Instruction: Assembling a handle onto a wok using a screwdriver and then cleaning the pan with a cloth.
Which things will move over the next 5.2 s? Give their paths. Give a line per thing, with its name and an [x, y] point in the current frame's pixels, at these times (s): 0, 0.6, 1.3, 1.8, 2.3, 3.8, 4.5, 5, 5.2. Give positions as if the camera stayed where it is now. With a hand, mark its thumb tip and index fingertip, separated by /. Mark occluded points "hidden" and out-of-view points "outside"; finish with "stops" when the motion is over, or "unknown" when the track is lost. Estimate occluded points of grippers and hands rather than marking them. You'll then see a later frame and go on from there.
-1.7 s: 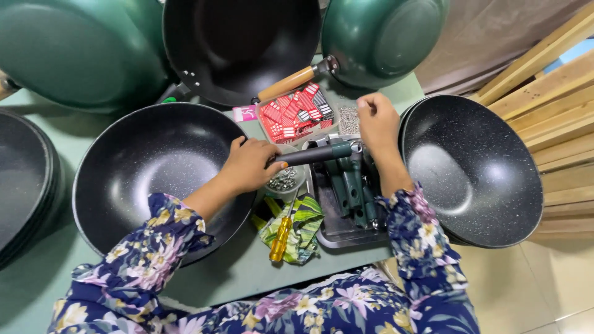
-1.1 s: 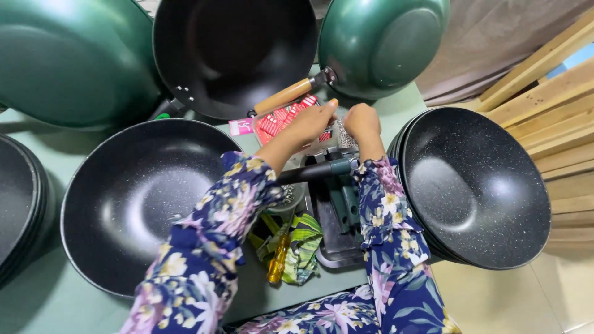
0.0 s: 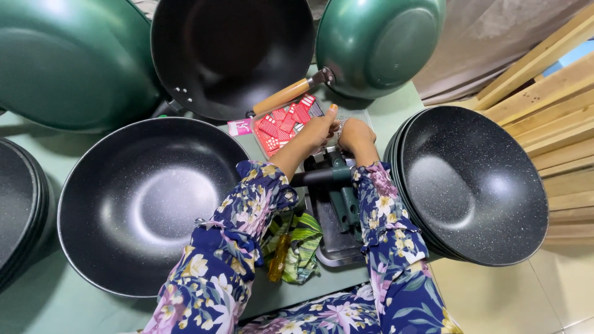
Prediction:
small silver ball chain: hidden hidden [342, 124] [343, 126] [339, 105] [299, 111] [326, 112] [343, 113] [349, 114]
left hand: [337, 106]/[340, 123] [332, 96]/[340, 109] [335, 102]/[343, 115] [334, 103]/[341, 115] [336, 114]/[337, 103] [296, 118]/[297, 121] [330, 113]/[337, 123] [325, 111]/[332, 121] [324, 111]/[332, 119]
right hand: [346, 134]/[347, 133] [356, 106]/[355, 108] [349, 121]/[345, 123] [349, 127]/[352, 124] [343, 99]/[342, 100] [307, 97]/[307, 96] [349, 141]/[354, 134] [358, 116]/[357, 118] [359, 107]/[353, 110]

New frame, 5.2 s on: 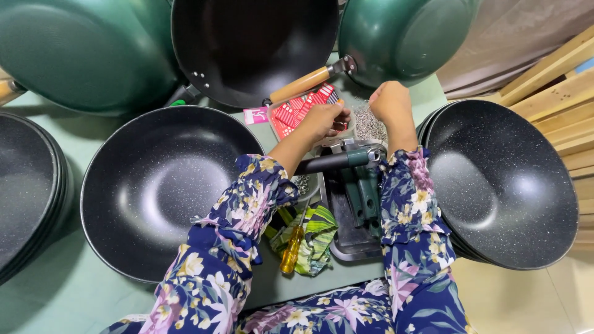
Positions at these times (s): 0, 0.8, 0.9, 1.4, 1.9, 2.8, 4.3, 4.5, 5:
small silver ball chain: [368, 106] [354, 105] [354, 104] [342, 104] [304, 100] hidden [247, 194] [244, 198] [247, 193]
red and white striped tag: hidden hidden hidden hidden hidden [296, 100] [249, 224] [248, 230] [255, 221]
left hand: [342, 102]/[350, 111] [348, 111]/[351, 105] [344, 110]/[349, 105] [341, 105]/[346, 101] [301, 103]/[304, 101] [295, 114]/[295, 113] [245, 207]/[251, 196] [246, 205]/[254, 202] [251, 214]/[246, 197]
right hand: [378, 100]/[372, 102] [359, 100]/[356, 100] [360, 95]/[358, 96] [372, 104]/[355, 97] [315, 115]/[308, 112] [307, 121]/[311, 121] [252, 195]/[238, 181] [248, 198]/[235, 185] [250, 197]/[242, 182]

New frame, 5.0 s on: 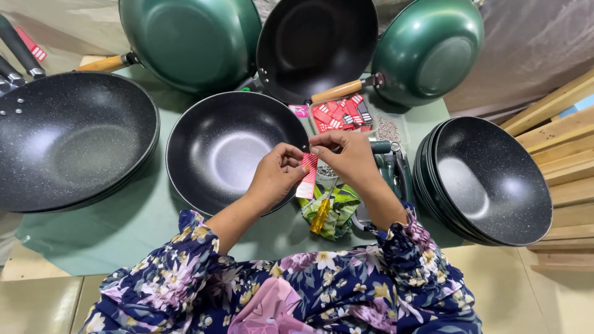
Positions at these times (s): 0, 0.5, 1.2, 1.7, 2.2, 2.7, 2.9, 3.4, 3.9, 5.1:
red and white striped tag: [307, 176] [307, 177] [307, 178] [306, 178] [306, 178] [307, 178] [306, 178] [304, 177] [303, 177] [298, 166]
left hand: [306, 169]/[302, 157] [307, 170]/[301, 158] [307, 170]/[302, 157] [307, 170]/[301, 157] [307, 170]/[301, 157] [307, 171]/[302, 157] [308, 171]/[302, 157] [307, 168]/[301, 154] [302, 158]/[305, 158] [292, 155]/[296, 160]

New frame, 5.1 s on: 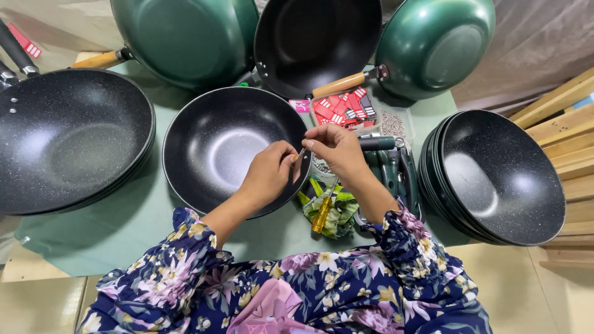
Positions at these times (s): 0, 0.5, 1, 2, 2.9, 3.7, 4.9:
small silver ball chain: [303, 148] [298, 145] [292, 152] [297, 150] [297, 143] [323, 142] [398, 147]
red and white striped tag: [298, 164] [292, 161] [297, 164] [298, 174] [297, 162] [320, 157] hidden
left hand: [292, 153]/[295, 159] [288, 149]/[290, 152] [284, 145]/[290, 150] [295, 150]/[297, 147] [290, 142]/[290, 140] [321, 144]/[323, 143] [399, 143]/[403, 137]
right hand: [306, 143]/[306, 135] [307, 142]/[303, 133] [292, 160]/[291, 142] [299, 151]/[298, 148] [304, 136]/[304, 130] [326, 144]/[325, 137] [397, 152]/[395, 152]

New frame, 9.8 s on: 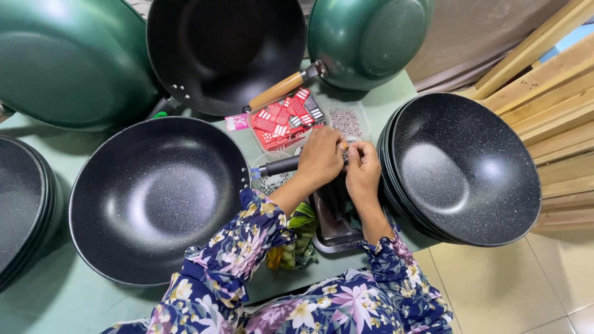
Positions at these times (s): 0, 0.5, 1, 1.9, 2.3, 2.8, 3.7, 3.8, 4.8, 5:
black speckled wok with dark green handle: [160, 200] [160, 200] [160, 200] [160, 200] [160, 200] [160, 200] [160, 200] [160, 199] [181, 186] [181, 190]
green patterned cloth: [295, 238] [295, 238] [295, 238] [295, 238] [295, 238] [295, 238] [287, 216] [289, 209] [208, 202] [200, 164]
left hand: [343, 145]/[339, 147] [343, 144]/[338, 147] [344, 147]/[340, 148] [345, 148]/[341, 149] [342, 146]/[339, 147] [340, 152]/[339, 146] [291, 222]/[288, 220] [289, 209]/[288, 207] [217, 229]/[229, 209] [214, 187]/[223, 172]
right hand: [353, 148]/[351, 148] [349, 148]/[351, 147] [350, 147]/[351, 149] [351, 148]/[351, 151] [358, 158]/[354, 143] [349, 163]/[361, 137] [312, 176]/[314, 156] [306, 178]/[307, 159] [293, 166]/[280, 152] [292, 169]/[281, 155]

